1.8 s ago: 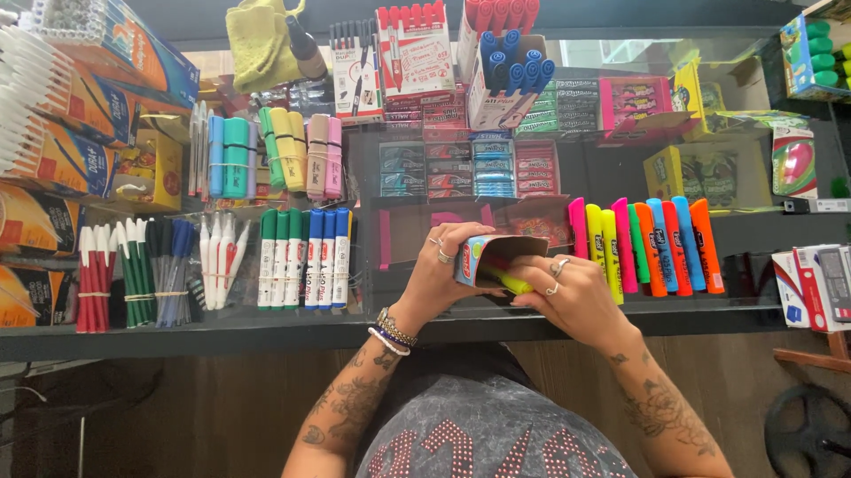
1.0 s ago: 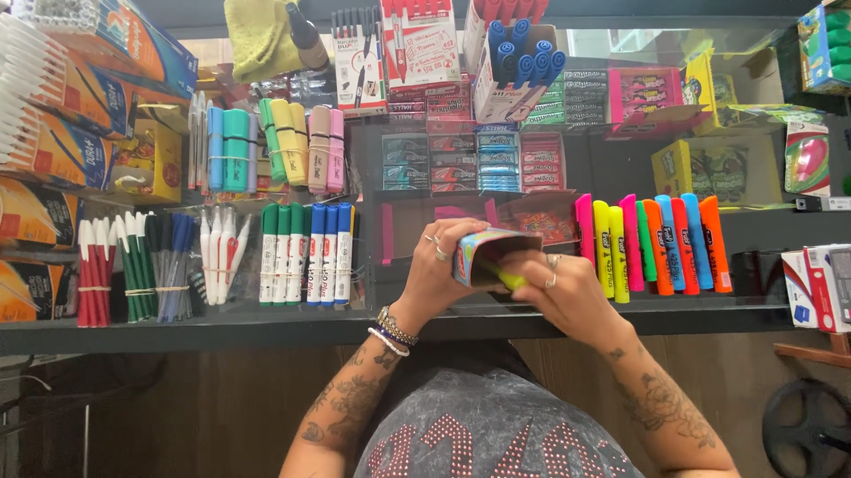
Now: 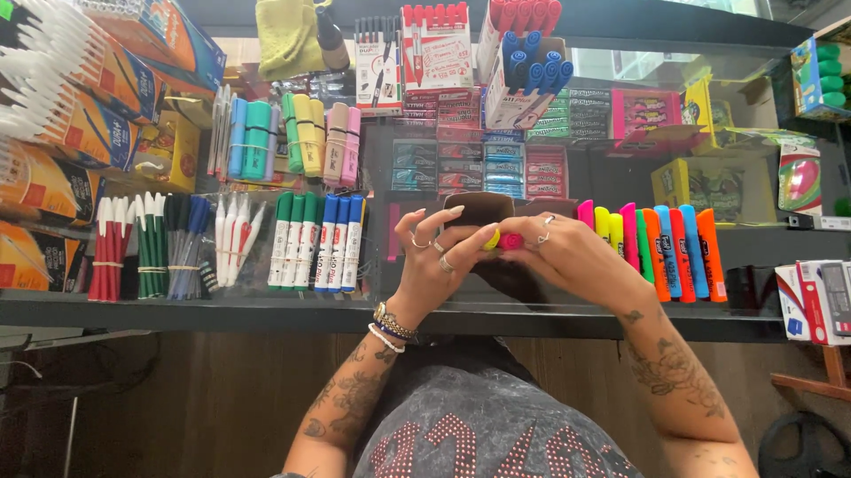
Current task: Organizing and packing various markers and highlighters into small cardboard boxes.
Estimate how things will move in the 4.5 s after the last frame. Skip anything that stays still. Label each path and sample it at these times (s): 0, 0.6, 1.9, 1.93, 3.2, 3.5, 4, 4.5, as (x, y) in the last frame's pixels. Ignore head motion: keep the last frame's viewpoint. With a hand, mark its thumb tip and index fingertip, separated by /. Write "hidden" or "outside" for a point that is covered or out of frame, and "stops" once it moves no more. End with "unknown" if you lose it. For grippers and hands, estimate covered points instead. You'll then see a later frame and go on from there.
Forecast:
small light-blue cardboard highlighter box: (479, 219) (479, 220) (481, 223) (481, 223) (487, 232) (490, 230) (494, 234) (488, 229)
yellow highlighter: (491, 240) (494, 237) (496, 241) (496, 242) (520, 238) stops
pink highlighter: (511, 242) (515, 234) (511, 242) (511, 243) (538, 240) stops
blue highlighter: (669, 251) (669, 251) (669, 251) (669, 251) (669, 251) (672, 219) (711, 194) (494, 249)
left hand: (490, 249)/(495, 228) (496, 250)/(498, 227) (491, 249)/(499, 234) (491, 248)/(500, 234) (499, 269)/(463, 214) (495, 263)/(463, 206) stops
right hand: (510, 253)/(501, 230) (513, 248)/(507, 228) (493, 266)/(495, 219) (493, 264)/(495, 218) (677, 253)/(683, 249) (667, 227)/(674, 231) (720, 196)/(747, 193) (486, 271)/(494, 246)

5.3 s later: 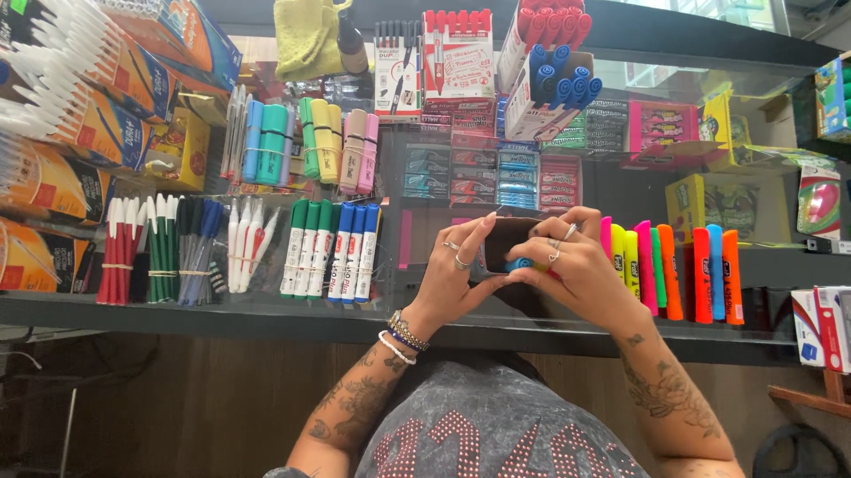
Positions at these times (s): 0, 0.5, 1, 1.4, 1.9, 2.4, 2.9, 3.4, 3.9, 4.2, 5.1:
small light-blue cardboard highlighter box: (508, 242) (508, 241) (510, 246) (519, 249) (519, 251) (519, 251) (519, 252) (515, 254) (497, 250) (492, 250) (502, 254)
orange highlighter: (669, 271) (669, 271) (669, 271) (669, 271) (669, 271) (669, 271) (676, 272) (706, 236) (506, 276) (499, 275) (506, 280)
red-orange highlighter: (702, 275) (702, 275) (702, 275) (702, 275) (702, 275) (710, 269) (687, 238) (685, 271) stops
left hand: (511, 278)/(489, 216) (513, 277)/(490, 216) (514, 279)/(493, 220) (512, 279)/(494, 228) (513, 283)/(495, 231) (513, 283)/(496, 232) (513, 284)/(496, 233) (512, 286)/(494, 234) (510, 287)/(494, 227) (508, 286)/(492, 225) (510, 292)/(498, 229)
right hand: (511, 277)/(511, 256) (513, 273)/(515, 256) (514, 271)/(513, 256) (698, 243)/(699, 228) (706, 260)/(717, 261) (695, 249)/(707, 238) (667, 247)/(676, 255) (727, 264)/(744, 242) (503, 289)/(494, 272) (506, 289)/(487, 273) (508, 292)/(510, 287)

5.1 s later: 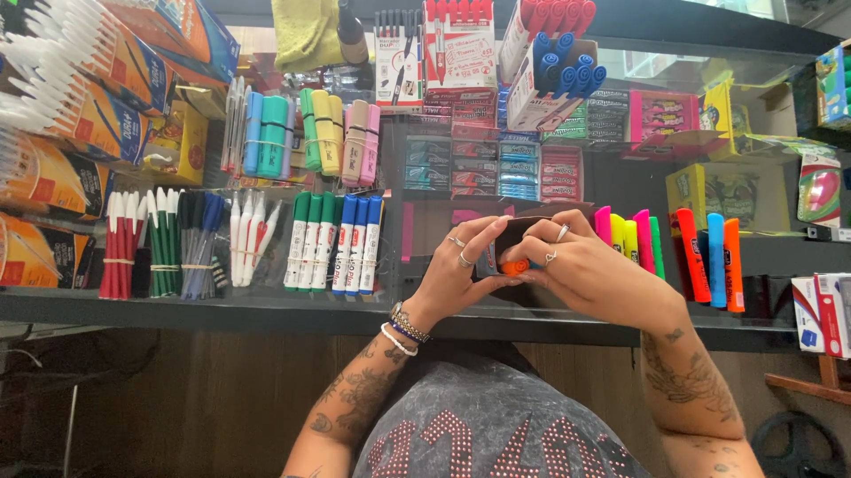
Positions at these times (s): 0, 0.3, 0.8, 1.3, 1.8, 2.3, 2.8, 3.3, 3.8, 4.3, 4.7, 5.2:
small light-blue cardboard highlighter box: (508, 242) (508, 240) (506, 237) (504, 237) (501, 239) (502, 237) (503, 238) (501, 238) (504, 238) (509, 237) (526, 244) (525, 243)
right hand: (516, 280)/(517, 275) (510, 285)/(515, 275) (502, 287)/(514, 269) (506, 286)/(514, 277) (505, 283)/(519, 277) (502, 282)/(511, 261) (500, 276)/(509, 267) (501, 274)/(507, 265) (509, 275)/(518, 272) (509, 270)/(517, 271) (547, 289)/(546, 240) (534, 280)/(532, 251)

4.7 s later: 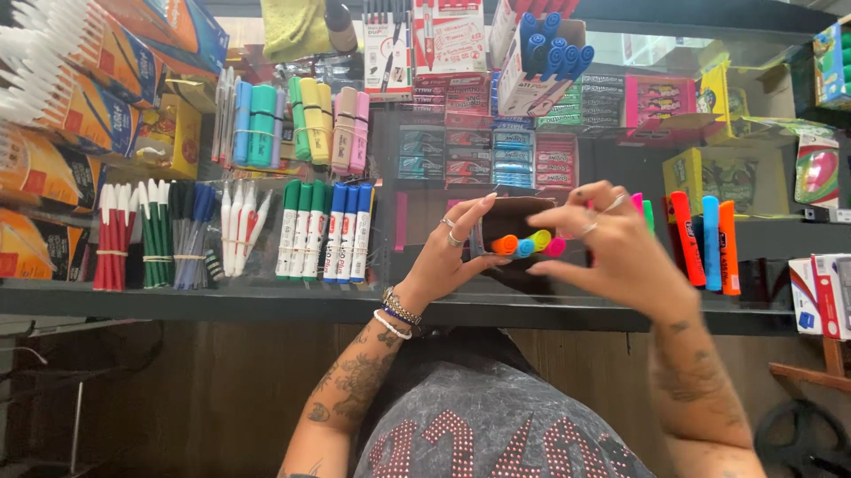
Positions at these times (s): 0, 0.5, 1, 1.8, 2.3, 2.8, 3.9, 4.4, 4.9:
small light-blue cardboard highlighter box: (515, 227) (514, 227) (518, 228) (516, 221) (517, 220) (520, 225) (521, 244) (524, 246) (521, 239)
yellow highlighter: (540, 240) (539, 249) (539, 247) (537, 248) (536, 245) (535, 248) (533, 274) stops
pink highlighter: (555, 247) (555, 254) (554, 251) (554, 250) (553, 247) (552, 251) (550, 275) stops
blue highlighter: (525, 248) (523, 252) (522, 249) (521, 249) (520, 248) (518, 249) (517, 275) stops
orange highlighter: (505, 244) (505, 244) (505, 244) (499, 237) (500, 237) (502, 247) (501, 277) (508, 283) (509, 282)
green highlighter: (649, 220) (649, 220) (649, 220) (649, 220) (649, 220) (649, 220) (649, 220) (686, 222) (528, 275)
left hand: (504, 260)/(491, 198) (504, 260)/(486, 197) (512, 259)/(497, 210) (526, 253)/(533, 232) (525, 252)/(530, 230) (527, 259)/(512, 226) (501, 254)/(512, 220) (508, 260)/(513, 222) (516, 260)/(515, 218)
right hand: (535, 270)/(533, 221) (524, 263)/(521, 234) (532, 276)/(524, 228) (537, 258)/(528, 239) (553, 257)/(548, 237) (537, 268)/(548, 219) (677, 246)/(685, 230) (678, 218)/(687, 205) (522, 281)/(517, 263)

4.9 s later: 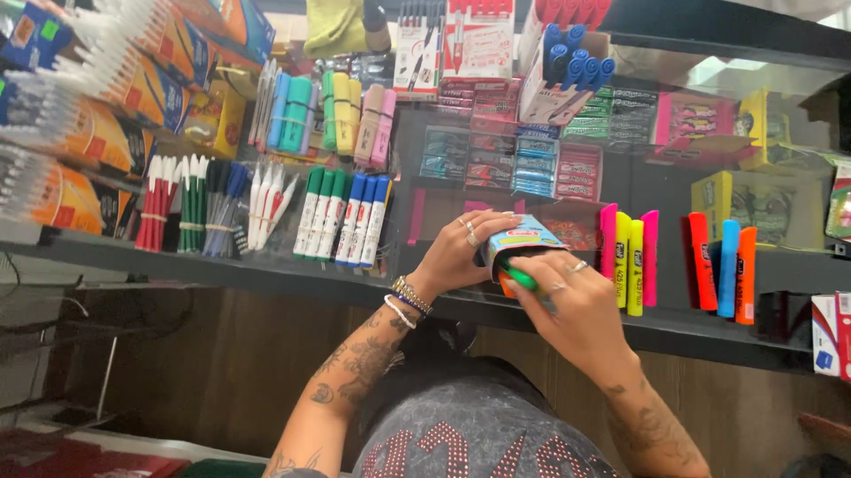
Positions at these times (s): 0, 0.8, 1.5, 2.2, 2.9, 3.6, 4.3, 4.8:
small light-blue cardboard highlighter box: (523, 244) (524, 244) (526, 244) (532, 249) (528, 252) (537, 253) (534, 252) (542, 256)
yellow highlighter: (534, 282) (532, 278) (534, 275) (547, 279) (552, 276) (560, 295) stops
pink highlighter: (550, 283) (550, 281) (551, 276) (568, 287) (573, 281) hidden hidden hidden
blue highlighter: (520, 282) (518, 277) (520, 276) (533, 281) (538, 278) (544, 295) stops
orange highlighter: (507, 285) (503, 279) (506, 277) (518, 282) (522, 278) (525, 297) (528, 298) (534, 301)
green highlighter: (520, 278) (494, 267) (496, 264) (507, 269) (532, 255) (538, 277) (514, 288) (520, 291)
pink highlighter: (650, 259) (650, 259) (650, 259) (621, 298) (567, 261) (575, 283) (572, 281) (585, 288)
left hand: (516, 265)/(518, 224) (500, 258)/(513, 224) (509, 260)/(518, 224) (518, 266)/(519, 223) (520, 272)/(518, 224) (534, 273)/(520, 245) stops
right hand: (515, 283)/(510, 265) (685, 258)/(694, 247) (656, 243)/(678, 231) (619, 308)/(644, 295) (624, 254)/(625, 243) (546, 326)/(567, 294) (584, 308)/(584, 282) (583, 289)/(591, 292)

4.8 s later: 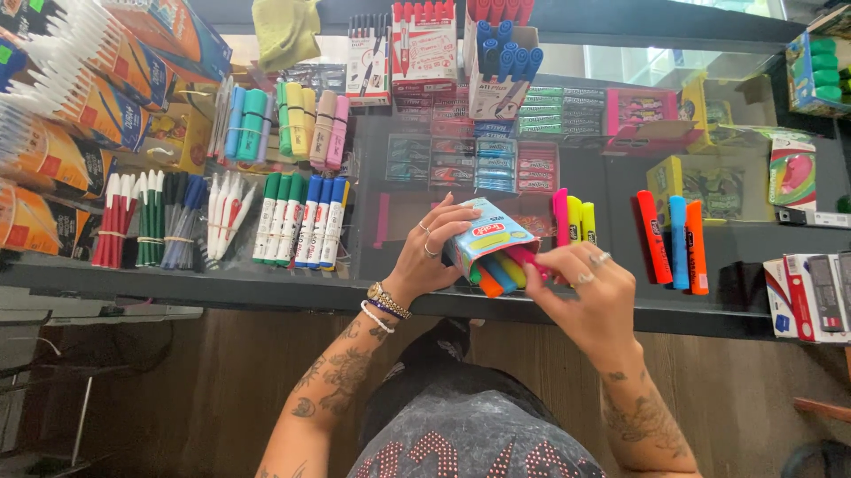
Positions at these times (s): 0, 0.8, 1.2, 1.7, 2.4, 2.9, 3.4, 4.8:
yellow highlighter: (588, 226) (588, 226) (627, 230) (534, 237) (532, 243) (521, 243) (525, 239) (534, 242)
blue highlighter: (679, 242) (679, 242) (679, 242) (679, 242) (679, 242) (724, 225) (536, 262) (513, 249)
orange highlighter: (697, 247) (697, 247) (697, 247) (697, 247) (697, 247) (697, 247) (697, 247) (557, 283)
right hand: (530, 264)/(535, 264) (600, 235)/(615, 228) (617, 241)/(637, 227) (529, 261)/(535, 243) (690, 227)/(702, 231) (718, 240)/(730, 237) (529, 283)/(530, 264) (532, 289)/(557, 281)

